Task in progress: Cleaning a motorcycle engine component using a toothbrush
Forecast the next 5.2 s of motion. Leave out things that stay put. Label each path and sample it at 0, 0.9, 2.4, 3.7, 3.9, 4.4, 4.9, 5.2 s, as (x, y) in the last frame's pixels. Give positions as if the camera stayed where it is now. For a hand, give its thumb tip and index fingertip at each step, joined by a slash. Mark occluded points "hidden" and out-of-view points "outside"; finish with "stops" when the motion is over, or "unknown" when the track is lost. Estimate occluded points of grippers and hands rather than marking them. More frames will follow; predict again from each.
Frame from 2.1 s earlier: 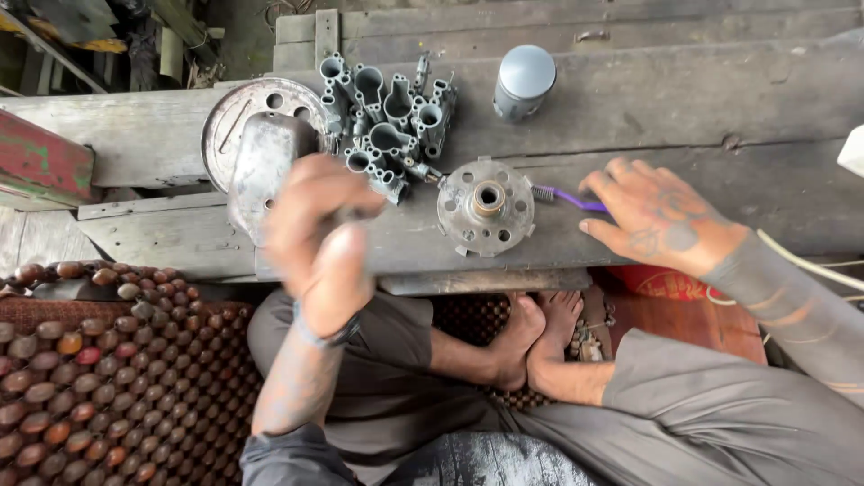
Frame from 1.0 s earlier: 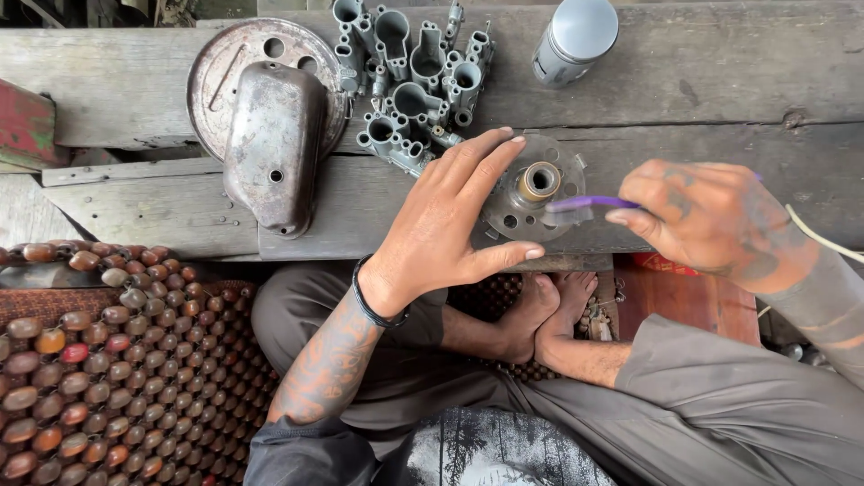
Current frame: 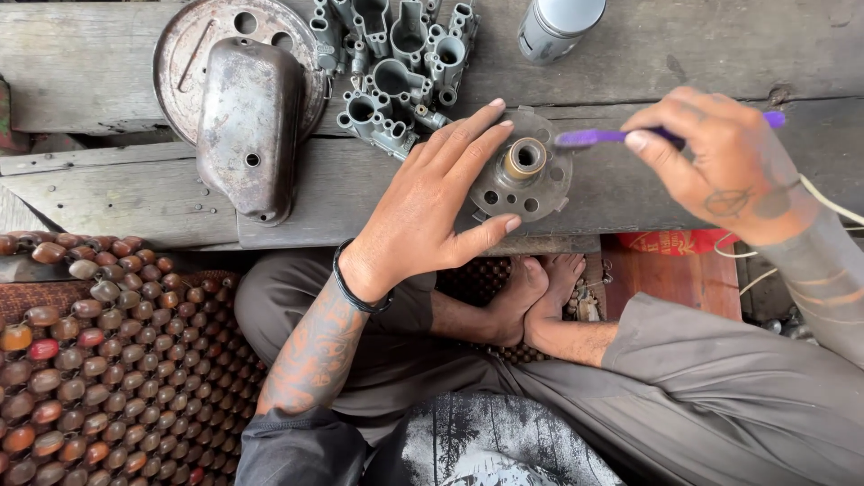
purple toothbrush: (668, 134) (667, 129) (658, 142) (673, 131) (668, 143) (685, 128) (655, 155) (640, 163)
left hand: (512, 224)/(508, 123) (508, 221)/(508, 133) (506, 219)/(513, 138) (506, 218)/(519, 137) (506, 221)/(519, 137) (505, 219)/(518, 137) (500, 220)/(516, 139) (496, 217)/(512, 141)
right hand: (628, 152)/(627, 143) (622, 149)/(623, 144) (618, 157)/(616, 153) (637, 147)/(633, 146) (633, 151)/(630, 151) (644, 138)/(642, 139) (615, 165)/(616, 157) (607, 172)/(603, 164)

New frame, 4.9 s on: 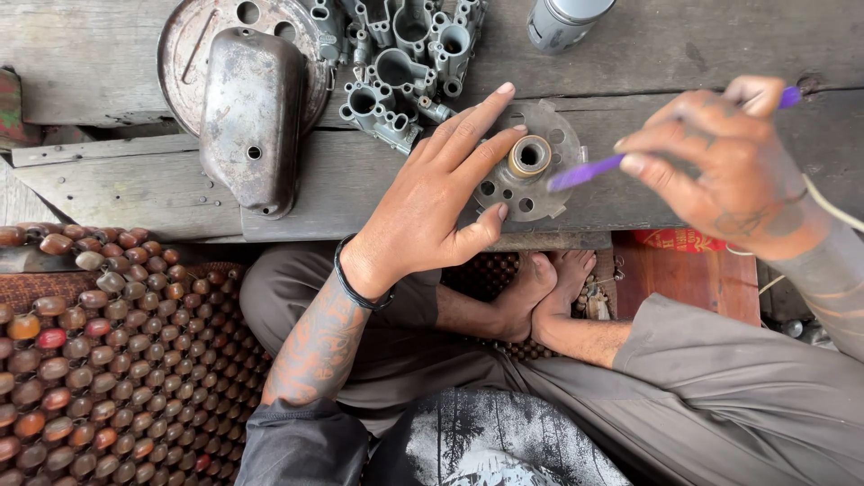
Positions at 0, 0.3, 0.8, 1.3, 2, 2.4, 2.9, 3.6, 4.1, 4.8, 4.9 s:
purple toothbrush: (672, 144) (656, 153) (658, 158) (670, 126) (639, 163) (653, 148) (631, 164) (666, 130) (648, 158) (683, 125) (667, 146)
left hand: (506, 213)/(523, 129) (502, 210)/(518, 131) (511, 213)/(521, 128) (501, 205)/(520, 128) (530, 235)/(523, 126) (522, 228)/(519, 128) (512, 223)/(517, 128) (511, 222)/(516, 127) (497, 220)/(511, 129) (510, 222)/(514, 126) (521, 231)/(515, 124)
right hand: (630, 155)/(631, 147) (620, 163)/(617, 154) (623, 173)/(615, 167) (621, 148)/(615, 145) (611, 169)/(602, 171) (621, 159)/(614, 154) (608, 173)/(600, 170) (623, 149)/(618, 144) (616, 165)/(610, 156) (641, 145)/(634, 140) (628, 162)/(619, 157)

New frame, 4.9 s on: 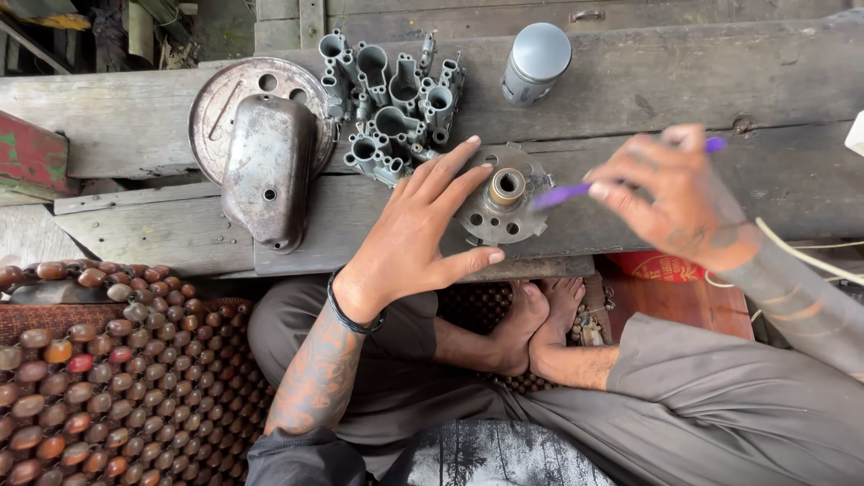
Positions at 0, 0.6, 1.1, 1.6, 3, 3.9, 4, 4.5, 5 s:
purple toothbrush: (626, 177) (614, 187) (632, 166) (614, 191) (630, 169) (638, 155) (623, 176) (640, 157) (615, 187)
right hand: (593, 192)/(587, 188) (587, 204)/(582, 202) (597, 185)/(595, 187) (589, 200)/(586, 198) (596, 188)/(592, 183) (604, 170)/(600, 172) (592, 194)/(587, 190) (601, 178)/(597, 171) (586, 199)/(583, 193)

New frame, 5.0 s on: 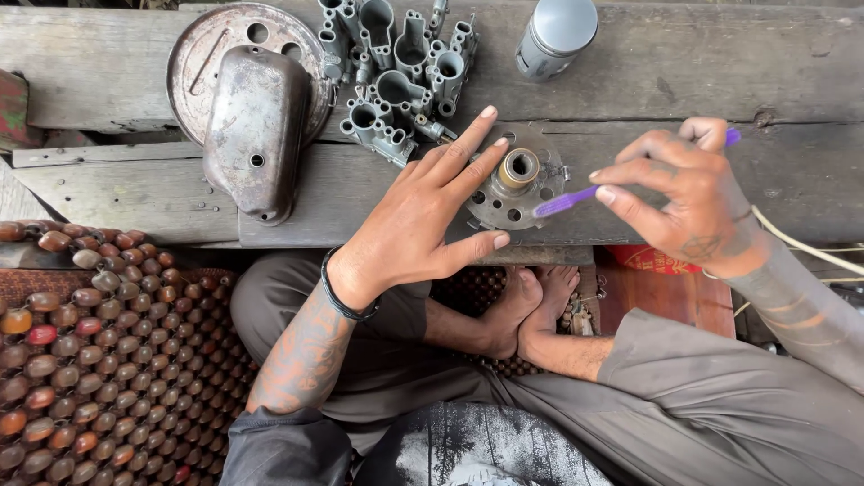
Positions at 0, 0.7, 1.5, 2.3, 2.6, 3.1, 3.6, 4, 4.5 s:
purple toothbrush: (636, 177) (659, 151) (639, 175) (665, 148) (662, 144) (640, 169) (651, 160) (632, 177) (655, 151)
right hand: (604, 187)/(600, 181) (623, 166)/(618, 157) (611, 188)/(604, 178) (620, 164)/(619, 157) (618, 162)/(616, 156) (605, 178)/(602, 170) (609, 174)/(605, 166) (599, 184)/(594, 176) (609, 167)/(606, 160)

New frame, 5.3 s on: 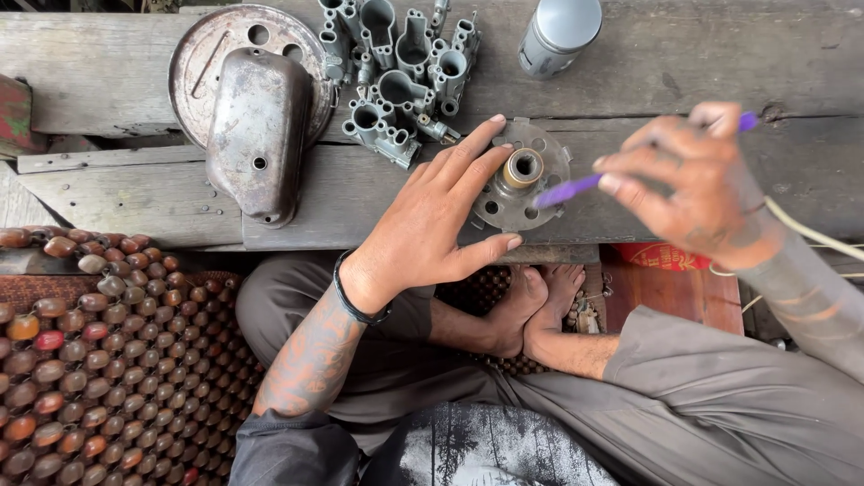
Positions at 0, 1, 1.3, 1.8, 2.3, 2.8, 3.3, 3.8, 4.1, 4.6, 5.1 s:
purple toothbrush: (644, 165) (663, 142) (648, 156) (644, 156) (634, 161) (638, 163) (649, 154) (620, 186) (622, 180) (639, 162) (656, 151)
right hand: (608, 174)/(606, 164) (620, 159)/(615, 154) (612, 169)/(608, 161) (603, 173)/(598, 167) (600, 177)/(592, 174) (599, 179)/(594, 173) (607, 171)/(603, 169) (591, 191)/(586, 191) (595, 186)/(590, 185) (602, 180)/(597, 182) (615, 162)/(610, 163)

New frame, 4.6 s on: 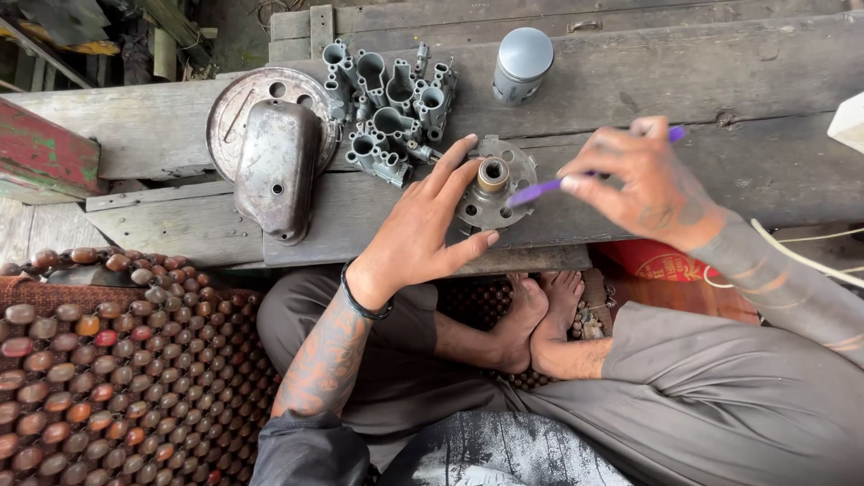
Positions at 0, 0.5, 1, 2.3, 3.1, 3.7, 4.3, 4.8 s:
right hand: (565, 187)/(564, 190) (575, 171)/(573, 172) (564, 191)/(560, 190) (569, 186)/(565, 181) (565, 197)/(561, 195) (568, 191)/(565, 190) (570, 185)/(568, 185) (565, 193)/(561, 189)

